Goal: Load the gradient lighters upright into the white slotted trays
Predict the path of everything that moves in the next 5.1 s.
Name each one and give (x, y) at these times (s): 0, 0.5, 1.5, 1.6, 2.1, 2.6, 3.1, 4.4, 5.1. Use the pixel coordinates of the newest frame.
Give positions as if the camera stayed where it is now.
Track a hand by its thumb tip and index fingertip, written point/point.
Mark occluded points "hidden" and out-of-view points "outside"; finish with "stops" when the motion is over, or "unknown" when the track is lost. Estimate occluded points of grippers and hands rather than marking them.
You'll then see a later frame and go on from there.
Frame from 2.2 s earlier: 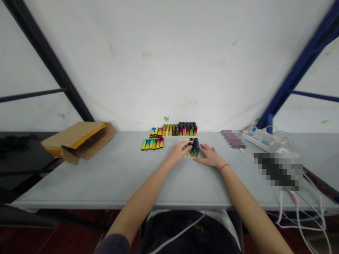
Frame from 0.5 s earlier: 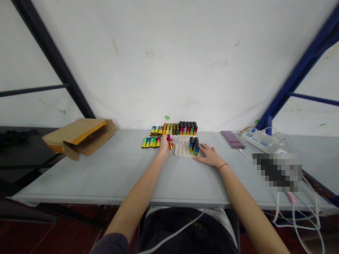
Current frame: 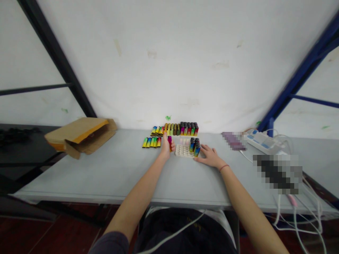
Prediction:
magenta gradient lighter: (170, 143) (169, 142) (168, 140) (169, 141) (181, 141) (191, 147) stops
red gradient lighter: (159, 142) (159, 142) (159, 142) (159, 142) (159, 142) (159, 142) (159, 142) (171, 142) (169, 141)
left hand: (167, 131)/(170, 142) (167, 136)/(169, 142) (165, 134)/(168, 140) (165, 135)/(168, 141) (180, 135)/(181, 140) (192, 146)/(193, 144) (178, 141)/(178, 137) (170, 134)/(173, 137) (166, 135)/(169, 141)

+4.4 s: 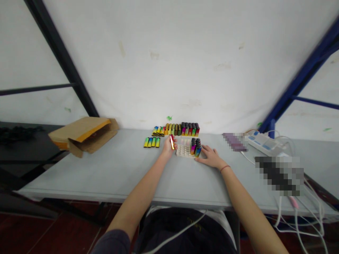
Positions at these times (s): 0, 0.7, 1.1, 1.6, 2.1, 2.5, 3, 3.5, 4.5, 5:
red gradient lighter: (172, 143) (170, 141) (169, 141) (169, 141) (187, 143) (192, 150) stops
green gradient lighter: (157, 143) (157, 143) (157, 143) (157, 143) (157, 143) (157, 143) (157, 143) (166, 142) (170, 141) (170, 141)
left hand: (171, 134)/(175, 137) (167, 135)/(170, 141) (167, 135)/(170, 142) (166, 138)/(169, 141) (190, 141)/(190, 140) (196, 150)/(196, 147) (183, 141)/(184, 138) (169, 143)/(167, 142) (168, 133)/(170, 142) (167, 135)/(170, 142)

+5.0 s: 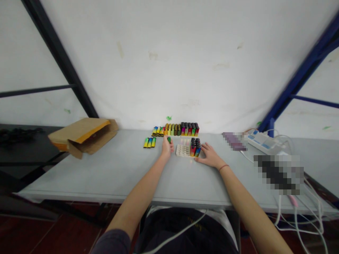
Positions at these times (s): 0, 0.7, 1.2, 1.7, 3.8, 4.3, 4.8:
green gradient lighter: (169, 141) (176, 139) (186, 144) stops
green gradient lighter: (153, 143) (153, 143) (153, 143) (153, 143) hidden (163, 139) (180, 142)
left hand: (167, 136)/(170, 142) (177, 136)/(179, 137) (185, 142)/(187, 140) (186, 144)/(189, 139) unknown

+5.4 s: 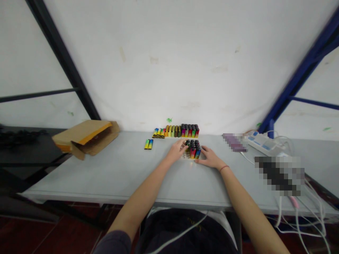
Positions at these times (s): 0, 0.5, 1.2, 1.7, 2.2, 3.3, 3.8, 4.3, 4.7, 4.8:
blue gradient lighter: (150, 144) (151, 144) (166, 142) (170, 138) (170, 141) (166, 140) (182, 143) (187, 147) stops
green gradient lighter: (147, 144) (146, 144) (153, 145) (158, 146) (158, 146) (158, 146) (158, 146) (158, 146) hidden hidden
left hand: (187, 146)/(189, 142) (154, 140)/(153, 136) (167, 143)/(165, 142) (169, 131)/(171, 136) (166, 132)/(171, 142) (164, 136)/(167, 141) (185, 141)/(185, 140) (189, 147)/(190, 144) (171, 140)/(170, 138) (167, 142)/(166, 140)

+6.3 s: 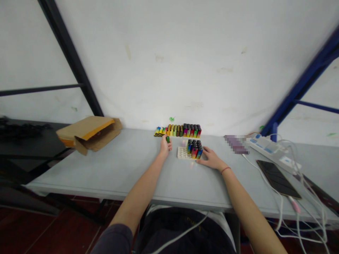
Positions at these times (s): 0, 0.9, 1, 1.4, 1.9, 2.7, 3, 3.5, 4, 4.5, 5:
green gradient lighter: (168, 140) (165, 139) (166, 139) (174, 139) (189, 150) stops
bunch of gradient lighters: (159, 131) (159, 131) (159, 131) (159, 131) (159, 131) (160, 131) (160, 130) (156, 132) (152, 137) (150, 139) (158, 144)
blue gradient lighter: hidden hidden hidden hidden hidden hidden hidden hidden (157, 138) (157, 141) (167, 146)
left hand: (166, 133)/(169, 140) (163, 135)/(167, 140) (163, 135)/(167, 140) (172, 132)/(175, 136) (192, 146)/(193, 144) (165, 132)/(167, 128) (161, 131)/(163, 130) (157, 134)/(158, 133) (155, 138)/(155, 136) (157, 144)/(158, 139) (167, 149)/(167, 142)

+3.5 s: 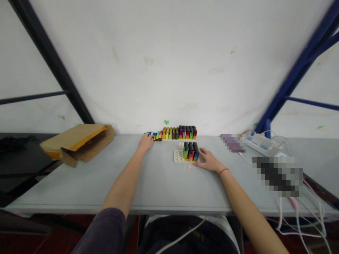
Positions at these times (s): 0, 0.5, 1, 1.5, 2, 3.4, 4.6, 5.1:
bunch of gradient lighters: (151, 136) (147, 141) (145, 145) (154, 149) (155, 147) (156, 147) (154, 146) (151, 148)
blue gradient lighter: hidden (153, 143) (152, 146) (163, 150) (165, 148) (167, 147) (167, 146) (170, 148)
left hand: (152, 138)/(154, 137) (151, 143)/(151, 140) (153, 149)/(154, 143) (164, 153)/(163, 146) (168, 152)/(165, 145) (166, 154)/(163, 143) (170, 150)/(168, 145) (170, 150)/(170, 148)

